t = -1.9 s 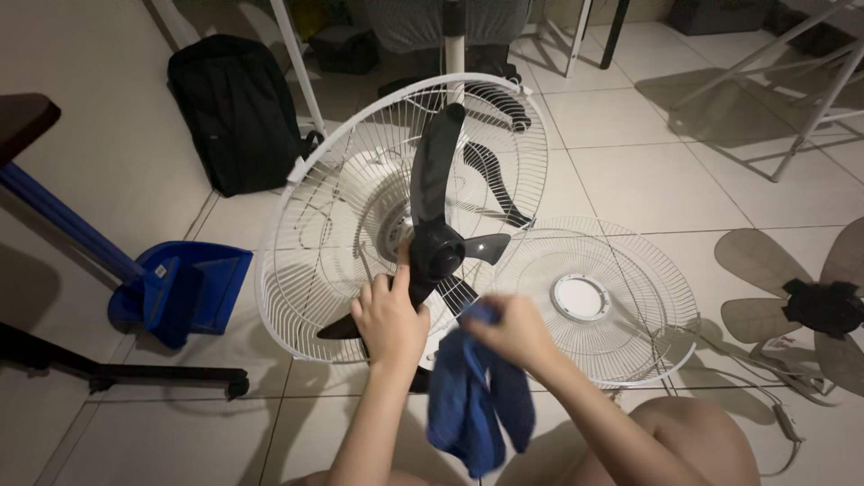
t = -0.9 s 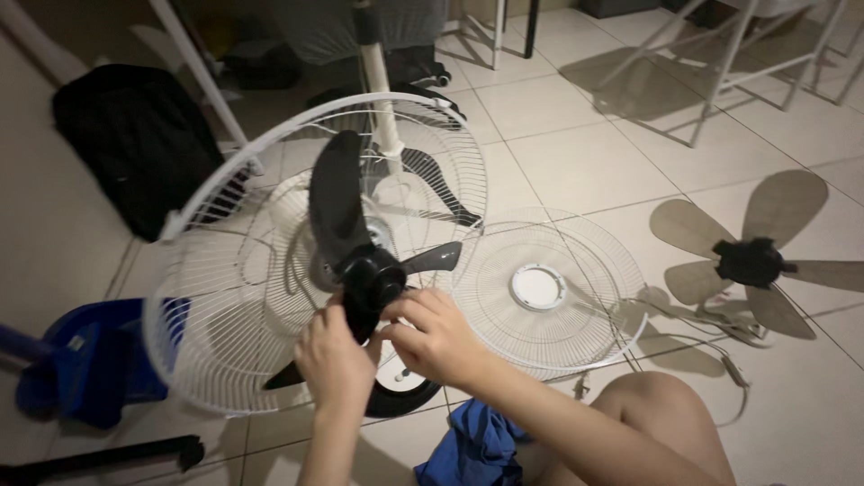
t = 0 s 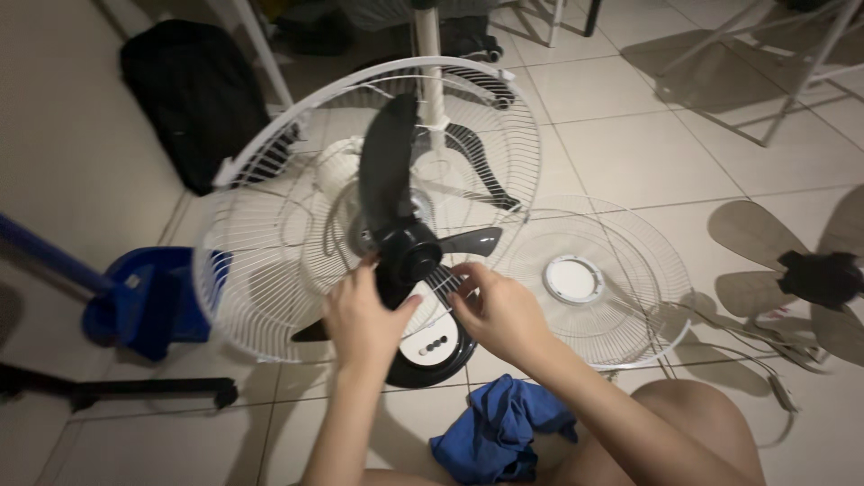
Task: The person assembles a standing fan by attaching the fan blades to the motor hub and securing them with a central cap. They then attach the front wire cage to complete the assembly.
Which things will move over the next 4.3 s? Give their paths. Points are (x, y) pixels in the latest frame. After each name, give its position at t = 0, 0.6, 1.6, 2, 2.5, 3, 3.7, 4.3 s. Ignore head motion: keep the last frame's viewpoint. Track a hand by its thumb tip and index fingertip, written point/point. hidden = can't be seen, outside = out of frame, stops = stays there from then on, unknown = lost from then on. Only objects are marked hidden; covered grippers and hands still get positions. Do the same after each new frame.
black three-blade fan propeller: (405, 248) (416, 245) (416, 251) (419, 242) stops
left hand: (417, 299)/(373, 255) (412, 298)/(379, 242) (397, 290)/(383, 246) (402, 294)/(385, 243) (405, 286)/(386, 239) (392, 279)/(388, 246) (406, 291)/(388, 249) (410, 295)/(383, 233)
right hand: (454, 298)/(456, 276) (435, 243)/(422, 285) (419, 270)/(425, 278) (413, 266)/(431, 284) (440, 275)/(444, 268) (412, 260)/(425, 277) (442, 276)/(444, 272) (417, 266)/(439, 287)

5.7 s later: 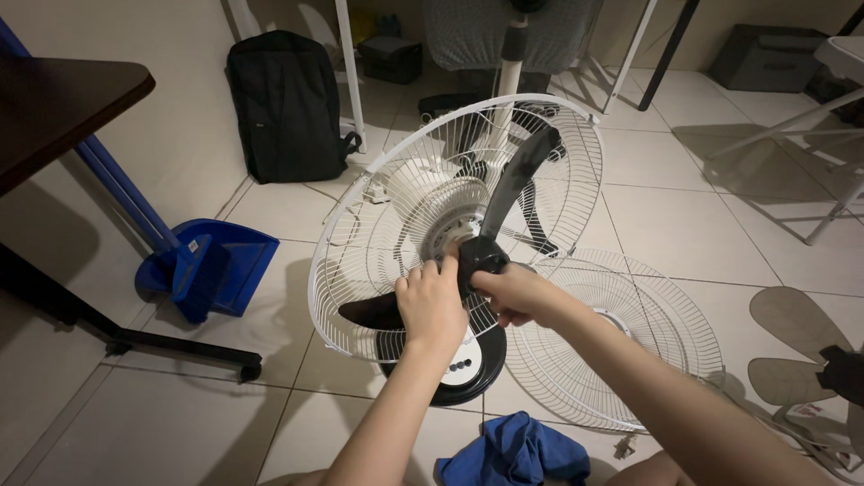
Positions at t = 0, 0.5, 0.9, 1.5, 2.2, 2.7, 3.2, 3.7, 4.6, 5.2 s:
left hand: (454, 305)/(450, 258) (450, 305)/(448, 254) (454, 305)/(449, 261) (447, 296)/(448, 244) (455, 301)/(446, 263) (450, 304)/(445, 259) (460, 311)/(449, 243) (427, 321)/(408, 283) (430, 325)/(416, 283) (428, 322)/(419, 286)
right hand: (475, 280)/(486, 299) (476, 293)/(497, 309) (476, 273)/(479, 296) (474, 293)/(495, 306) (473, 290)/(497, 291) (475, 272)/(471, 294) (479, 296)/(484, 297) (475, 272)/(487, 300) (493, 297)/(494, 292) (475, 292)/(489, 301)

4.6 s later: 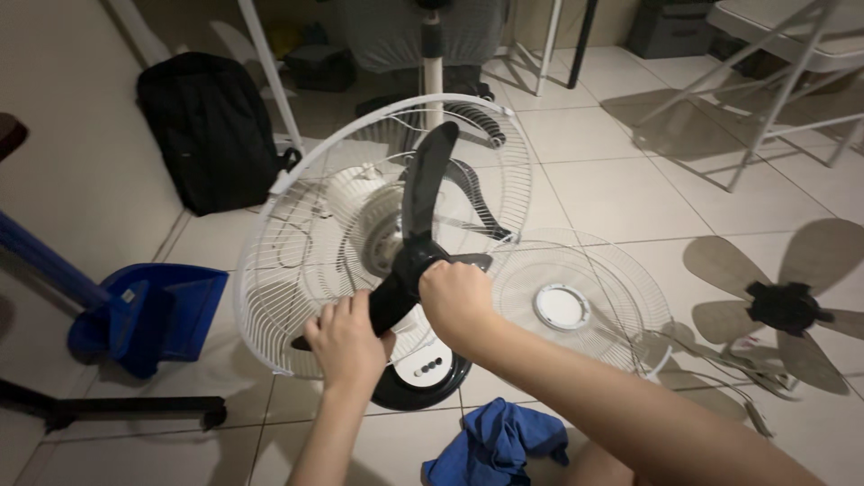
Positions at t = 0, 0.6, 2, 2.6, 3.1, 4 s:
black blade cap: (431, 270) (431, 270) (436, 263) (443, 255) (440, 263) (437, 255)
left hand: (386, 333)/(365, 294) (384, 330)/(369, 296) (380, 322)/(372, 286) (378, 309)/(379, 292) stops
right hand: (444, 294)/(444, 289) (425, 292)/(440, 298) (427, 265)/(445, 280) (453, 248)/(453, 268) (453, 247)/(451, 272) (443, 252)/(447, 269)

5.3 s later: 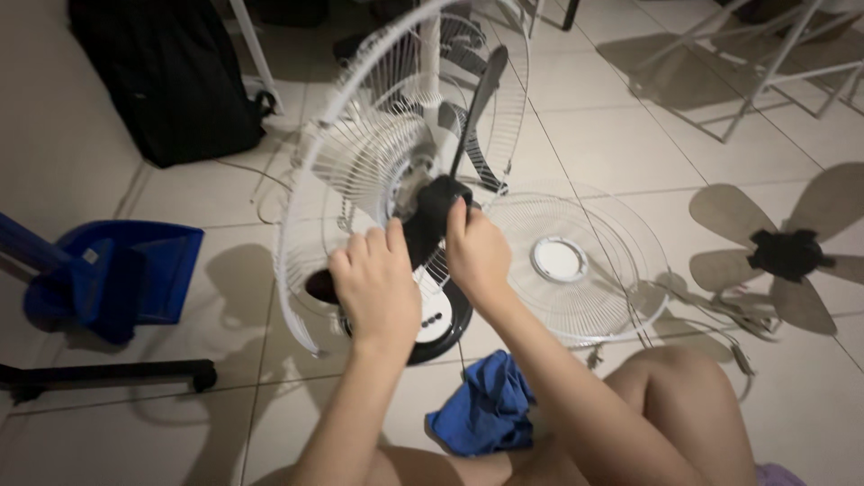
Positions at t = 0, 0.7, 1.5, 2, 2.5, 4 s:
black three-blade fan propeller: (439, 203) (434, 210) (428, 230) (425, 219) (425, 229) (429, 225)
black blade cap: (459, 207) (450, 216) (438, 239) (437, 230) (438, 237) (446, 232)
left hand: (395, 256)/(391, 221) (393, 284)/(375, 236) (396, 279)/(390, 232) (385, 254)/(382, 216) (390, 241)/(387, 209) (392, 247)/(391, 209)
right hand: (458, 199)/(460, 227) (441, 234)/(470, 229) (430, 239)/(425, 273) (416, 252)/(450, 265) (426, 233)/(427, 264) (445, 225)/(432, 260)

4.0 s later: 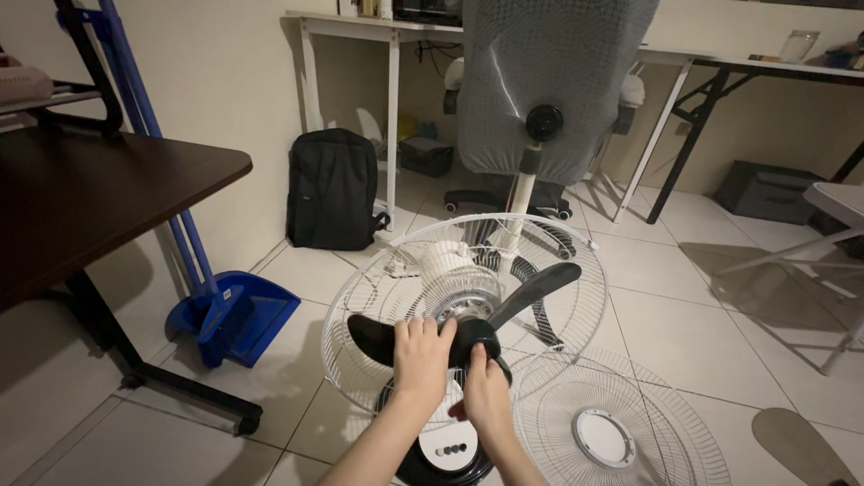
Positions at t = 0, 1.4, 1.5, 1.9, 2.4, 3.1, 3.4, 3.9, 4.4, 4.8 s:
black blade cap: (483, 351) (485, 347) (484, 346) (481, 346) (480, 353) (490, 352) (490, 344) (493, 335) (490, 337) (484, 339)
left hand: (439, 349)/(447, 319) (447, 342)/(452, 320) (444, 342)/(452, 316) (432, 347)/(444, 321) (438, 347)/(447, 323) (438, 363)/(445, 331) (438, 367)/(444, 333) (446, 365)/(447, 342) (441, 371)/(439, 342) (440, 374)/(438, 341)
right hand: (483, 344)/(466, 371) (494, 342)/(469, 366) (499, 344)/(464, 362) (472, 341)/(471, 373) (484, 348)/(458, 372) (478, 359)/(500, 358) (480, 341)/(493, 350) (500, 330)/(493, 353) (482, 345)/(501, 350) (471, 355)/(486, 339)

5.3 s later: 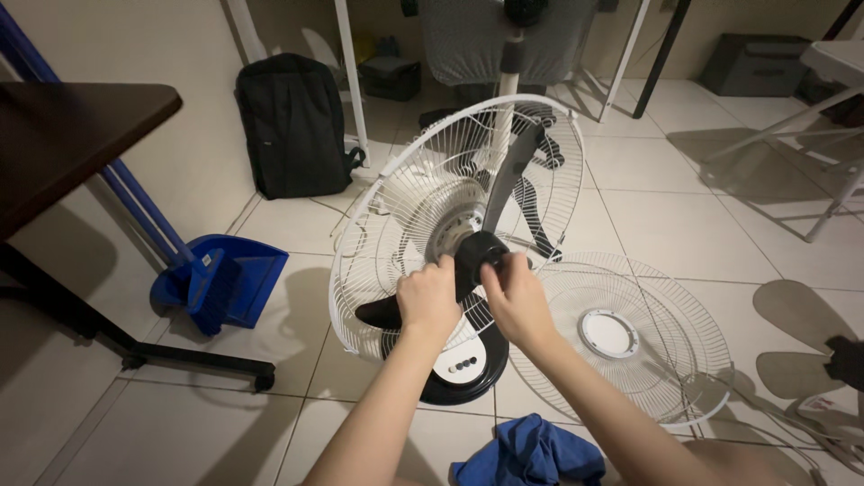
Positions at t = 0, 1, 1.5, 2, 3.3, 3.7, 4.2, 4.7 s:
left hand: (448, 300)/(443, 270) (442, 300)/(440, 271) (445, 307)/(441, 273) (440, 304)/(438, 274) (442, 307)/(438, 273) (440, 298)/(446, 247) stops
right hand: (486, 270)/(503, 265) (495, 291)/(503, 262) (482, 268)/(505, 272) (495, 292)/(486, 277) (485, 272)/(504, 266) (492, 287)/(477, 272) (486, 281)/(514, 278) (488, 265)/(500, 283)

